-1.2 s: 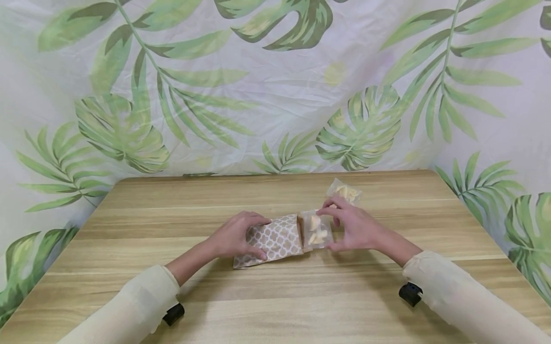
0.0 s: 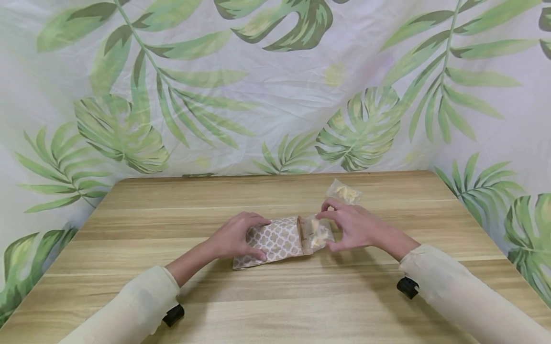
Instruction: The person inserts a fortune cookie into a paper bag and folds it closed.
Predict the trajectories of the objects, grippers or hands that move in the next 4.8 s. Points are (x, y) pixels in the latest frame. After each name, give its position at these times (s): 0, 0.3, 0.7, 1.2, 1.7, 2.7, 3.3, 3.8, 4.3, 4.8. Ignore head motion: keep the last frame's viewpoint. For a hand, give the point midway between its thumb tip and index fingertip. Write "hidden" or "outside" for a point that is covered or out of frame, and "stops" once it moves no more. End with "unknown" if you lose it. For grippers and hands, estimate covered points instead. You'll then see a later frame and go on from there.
fortune cookie in clear wrapper: (318, 233) (316, 233) (315, 233) (309, 234) (309, 233) (304, 233) (303, 232) hidden hidden hidden
right hand: (311, 229) (310, 230) (308, 230) (301, 232) (302, 229) (296, 230) (296, 230) (291, 232) stops

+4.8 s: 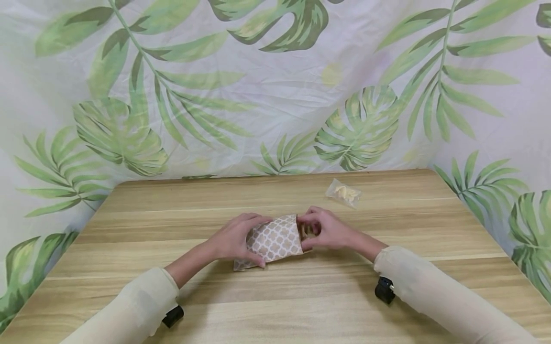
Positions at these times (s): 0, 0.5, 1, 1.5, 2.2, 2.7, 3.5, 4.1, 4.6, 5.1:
fortune cookie in clear wrapper: (343, 193) (343, 193) (343, 193) (342, 193) (339, 198) (340, 204) (342, 210) (339, 214) (336, 216) (327, 218)
right hand: (288, 230) (288, 231) (311, 208) (330, 192) (330, 197) (332, 205) (337, 210) (335, 212) (332, 214) (324, 216)

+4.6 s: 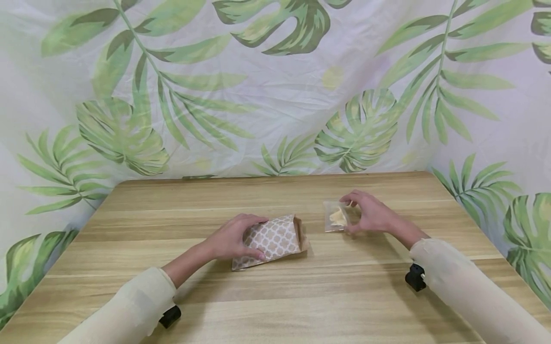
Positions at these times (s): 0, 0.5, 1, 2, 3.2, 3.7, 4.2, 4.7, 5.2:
fortune cookie in clear wrapper: (336, 217) (327, 218) (314, 227) (308, 236) (305, 232) (304, 233) (302, 232) (301, 233) hidden
right hand: (332, 215) (323, 217) (310, 223) (304, 236) (299, 228) (295, 232) (290, 230) (290, 231) (285, 229)

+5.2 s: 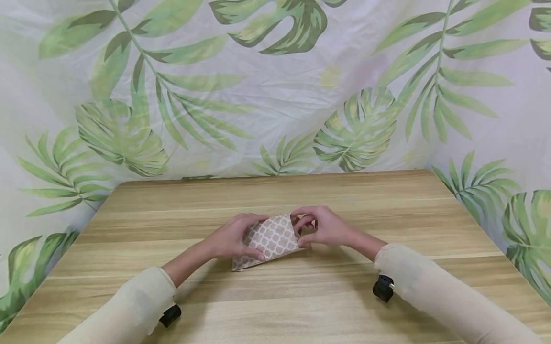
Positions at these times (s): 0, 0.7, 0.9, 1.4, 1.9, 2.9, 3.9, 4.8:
right hand: (284, 229) (286, 227) (284, 228) (281, 229) (283, 229) (279, 227) (297, 219) (290, 213)

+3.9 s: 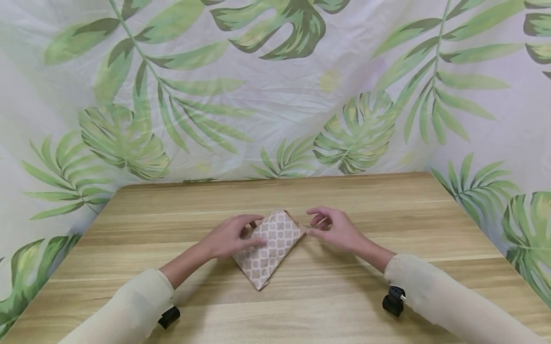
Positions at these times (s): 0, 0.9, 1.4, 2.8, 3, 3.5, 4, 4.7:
patterned paper bag: (269, 247) (280, 245) (287, 226) (290, 218) (290, 219) (291, 221) (291, 226) (291, 235)
left hand: (255, 227) (260, 215) (267, 210) (275, 205) (278, 201) (275, 197) (274, 197) (268, 196)
right hand: (297, 222) (290, 216) (292, 204) (294, 198) (294, 193) (295, 189) (296, 188) (302, 191)

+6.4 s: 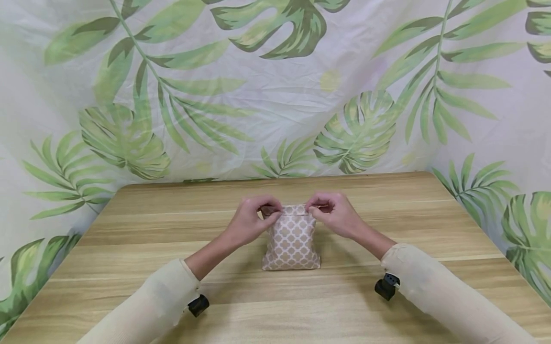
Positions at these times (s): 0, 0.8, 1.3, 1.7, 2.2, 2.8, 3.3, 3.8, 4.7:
left hand: (272, 212) (283, 208) (295, 203) (300, 205) (289, 208) (264, 213) (269, 211) (299, 210) (301, 209)

